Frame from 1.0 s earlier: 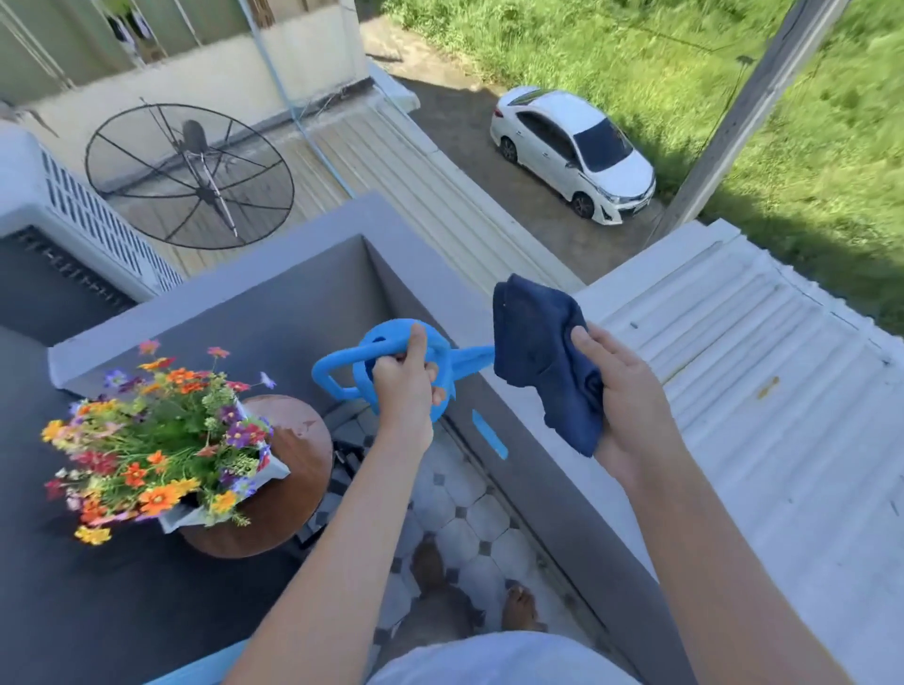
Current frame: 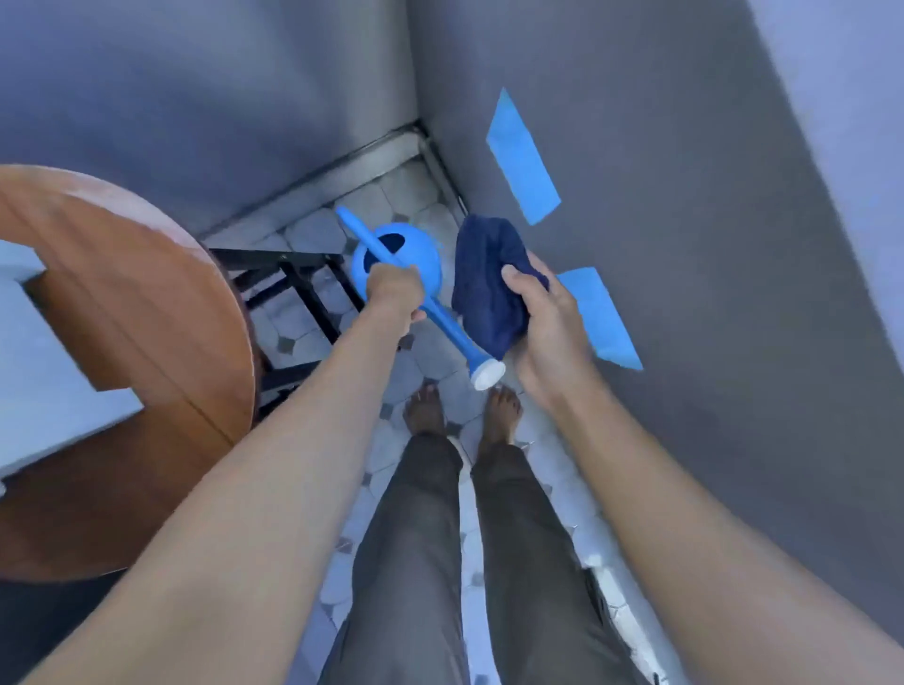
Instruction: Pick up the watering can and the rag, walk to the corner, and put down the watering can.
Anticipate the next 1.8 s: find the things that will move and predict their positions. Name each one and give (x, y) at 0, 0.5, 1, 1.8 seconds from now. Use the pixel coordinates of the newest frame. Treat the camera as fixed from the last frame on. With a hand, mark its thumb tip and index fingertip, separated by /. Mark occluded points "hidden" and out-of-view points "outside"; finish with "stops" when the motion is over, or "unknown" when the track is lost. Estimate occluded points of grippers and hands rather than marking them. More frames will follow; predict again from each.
dark blue rag: (490, 282) (493, 299) (459, 276) (380, 223)
left hand: (415, 273)/(406, 275) (405, 248)/(397, 249) (385, 245)/(400, 257) (354, 211)/(356, 218)
right hand: (504, 284)/(499, 262) (501, 291)/(499, 279) (472, 258)/(456, 262) (399, 221)/(408, 196)

